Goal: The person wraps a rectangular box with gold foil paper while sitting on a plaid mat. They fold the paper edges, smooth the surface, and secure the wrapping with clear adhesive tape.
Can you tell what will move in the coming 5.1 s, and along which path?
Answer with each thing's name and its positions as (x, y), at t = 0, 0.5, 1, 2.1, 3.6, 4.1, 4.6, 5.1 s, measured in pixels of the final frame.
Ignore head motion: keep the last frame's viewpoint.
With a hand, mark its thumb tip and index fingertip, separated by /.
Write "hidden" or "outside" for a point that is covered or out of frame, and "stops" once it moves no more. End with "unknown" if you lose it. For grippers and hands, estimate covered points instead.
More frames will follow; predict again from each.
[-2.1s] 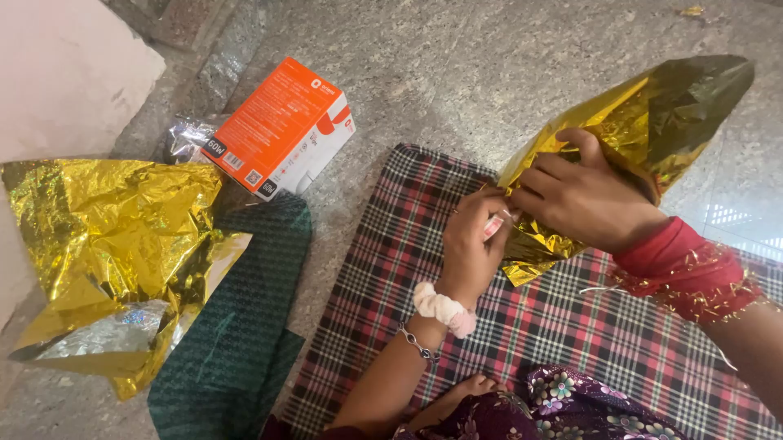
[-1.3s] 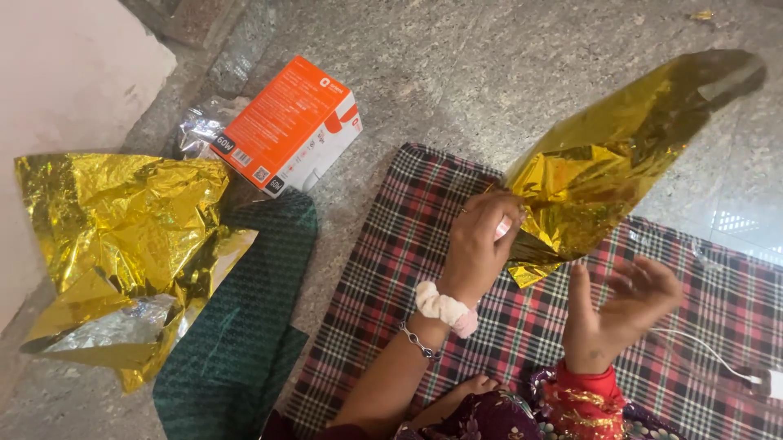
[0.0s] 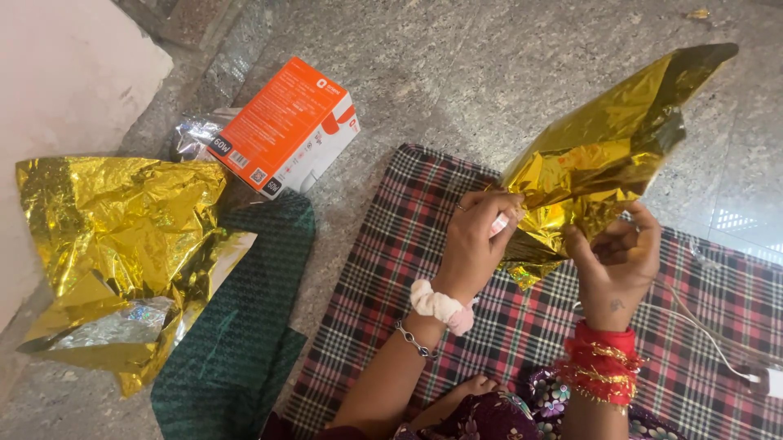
box wrapped in gold foil: (577, 189) (580, 185) (578, 188) (579, 185) (572, 182) (564, 182) stops
right hand: (571, 233)/(622, 208) (597, 235)/(640, 218) (600, 212)/(634, 210) (586, 238)/(649, 226) (558, 213)/(577, 205) (575, 221)/(577, 198) (568, 221)/(574, 194) (567, 221)/(576, 196)

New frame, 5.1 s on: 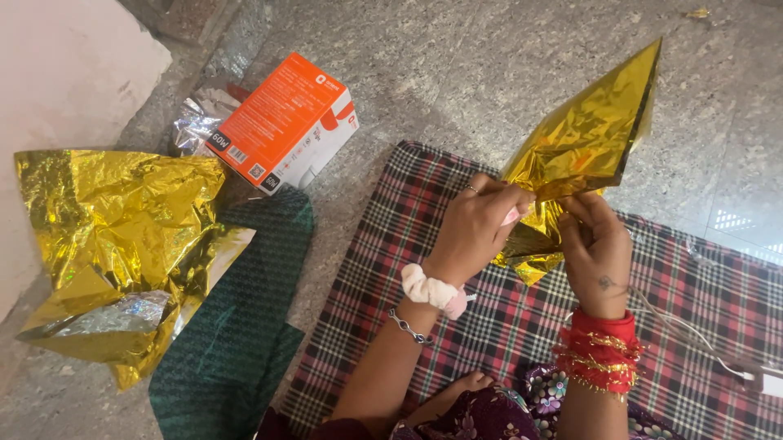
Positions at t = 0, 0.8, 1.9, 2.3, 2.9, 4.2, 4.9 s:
left hand: (519, 210)/(525, 204) (512, 219)/(541, 205) (522, 223)/(545, 202) (521, 222)/(544, 202) (515, 220)/(543, 201) (537, 219)/(549, 203) (533, 227)/(543, 214)
right hand: (565, 218)/(574, 193) (566, 217)/(569, 198) (561, 219)/(563, 210) (649, 197)/(666, 174) (682, 150)/(731, 79) (608, 167)/(605, 142) (545, 245)/(557, 209)

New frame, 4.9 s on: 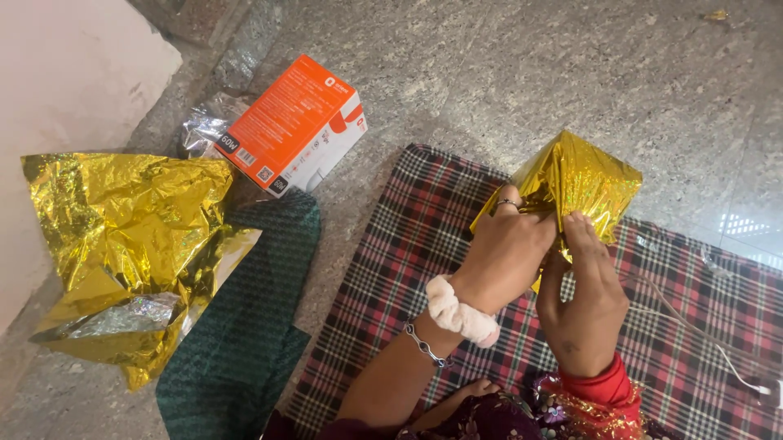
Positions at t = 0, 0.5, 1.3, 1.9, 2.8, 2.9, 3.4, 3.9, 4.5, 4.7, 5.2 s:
small roll of clear tape: hidden hidden hidden hidden hidden hidden (523, 215) (504, 207) (515, 209) (521, 212) (523, 207)
left hand: (546, 235)/(557, 221) (543, 230)/(551, 220) (532, 236)/(560, 213) (528, 239)/(556, 216) (543, 226)/(557, 218) (546, 222)/(554, 220) (532, 212)/(535, 197) (545, 200)/(514, 187) (549, 208)/(530, 195) (549, 213)/(535, 199) (554, 211)/(536, 193)
right hand: (559, 253)/(572, 217) (544, 288)/(557, 249) (625, 219)/(643, 185) (720, 142)/(671, 116) (568, 236)/(618, 209) (566, 232)/(616, 209) (573, 227)/(625, 205) (611, 225)/(637, 220) (602, 227)/(647, 219) (608, 218)/(643, 210) (607, 215)/(626, 217)

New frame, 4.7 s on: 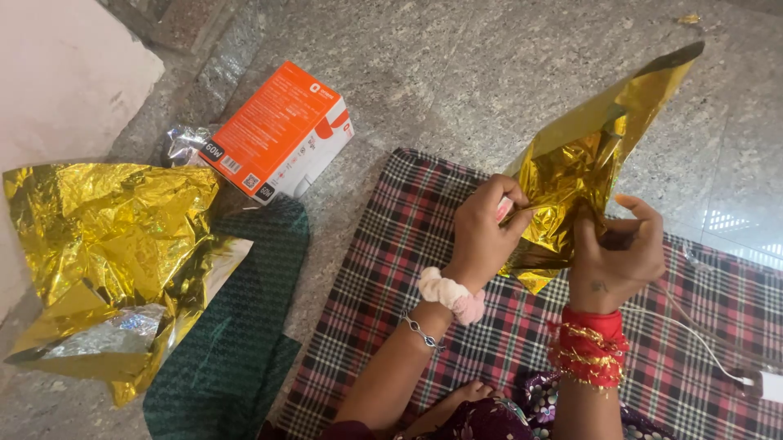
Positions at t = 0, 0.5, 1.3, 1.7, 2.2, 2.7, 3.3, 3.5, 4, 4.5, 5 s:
small roll of clear tape: (503, 209) (505, 204) (509, 221) (512, 227) (515, 235) (514, 231) (519, 233) (517, 232) (512, 227) hidden hidden
left hand: (530, 209)/(516, 195) (534, 207)/(516, 189) (534, 212)/(519, 204) (530, 223)/(520, 212) (534, 226)/(526, 219) (535, 229)/(524, 216) (538, 226)/(527, 214) (539, 225)/(525, 217) (533, 224)/(519, 213) (532, 221)/(524, 214) (530, 225)/(522, 226)
right hand: (587, 212)/(619, 204) (586, 210)/(604, 211) (560, 198)/(586, 199) (564, 177)/(575, 188) (584, 180)/(574, 183) (560, 185)/(571, 195) (589, 171)/(591, 156) (591, 173)/(591, 151) (590, 175)/(585, 150) (592, 173)/(586, 151) (588, 175)/(591, 146)

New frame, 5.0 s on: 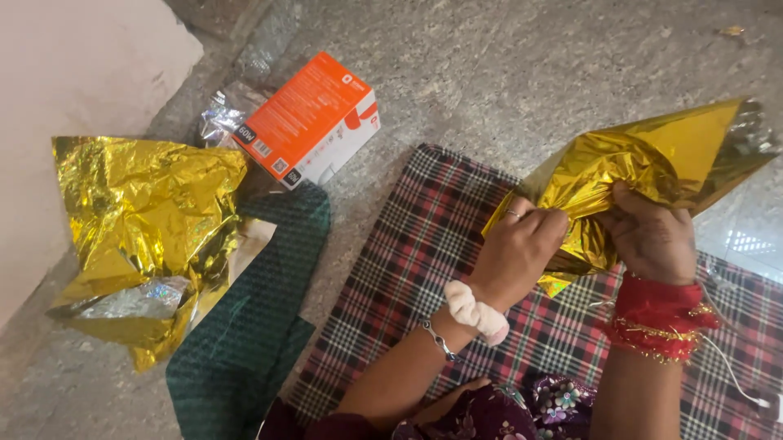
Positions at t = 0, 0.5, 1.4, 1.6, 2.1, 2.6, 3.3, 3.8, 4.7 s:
box wrapped in gold foil: (597, 189) (594, 194) (589, 194) (582, 195) (587, 197) (591, 193) (599, 188) (624, 186) (635, 184)
small roll of clear tape: hidden hidden hidden hidden hidden hidden (532, 236) (503, 219) (536, 248)
left hand: (562, 231)/(554, 232) (552, 232)/(562, 221) (554, 235)/(560, 225) (552, 235)/(556, 228) (551, 234)/(556, 224) (556, 235)/(556, 226) (565, 229)/(550, 227) (503, 214)/(514, 215) (545, 225)/(540, 218)
right hand: (627, 185)/(632, 156) (658, 198)/(692, 165) (593, 201)/(600, 159) (594, 207)/(606, 158) (642, 208)/(642, 164) (559, 264)/(589, 198) (557, 247)/(574, 204) (564, 243)/(589, 200) (563, 247)/(589, 203)

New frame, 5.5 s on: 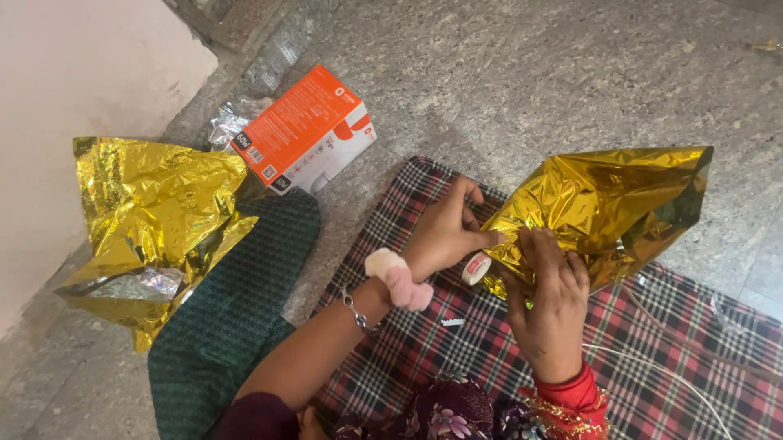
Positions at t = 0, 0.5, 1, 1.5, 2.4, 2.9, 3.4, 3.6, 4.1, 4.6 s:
small silver cutting blade: (453, 323) (453, 323) (453, 323) (453, 323) (453, 323) (472, 312) (492, 301) (487, 302) hidden hidden
left hand: (501, 239)/(477, 203) (485, 263)/(483, 271) (484, 261)/(481, 266) (483, 265)/(492, 269) (485, 259)/(487, 260) (478, 262)/(483, 263) (480, 264)/(486, 262) stops
right hand: (510, 273)/(534, 232) (509, 272)/(531, 232) (511, 271)/(534, 231) (510, 271)/(534, 231) (471, 342)/(467, 329) (458, 333)/(455, 325) (505, 316)/(498, 304) (505, 316)/(501, 302) (485, 270)/(496, 263) (488, 277)/(494, 277)

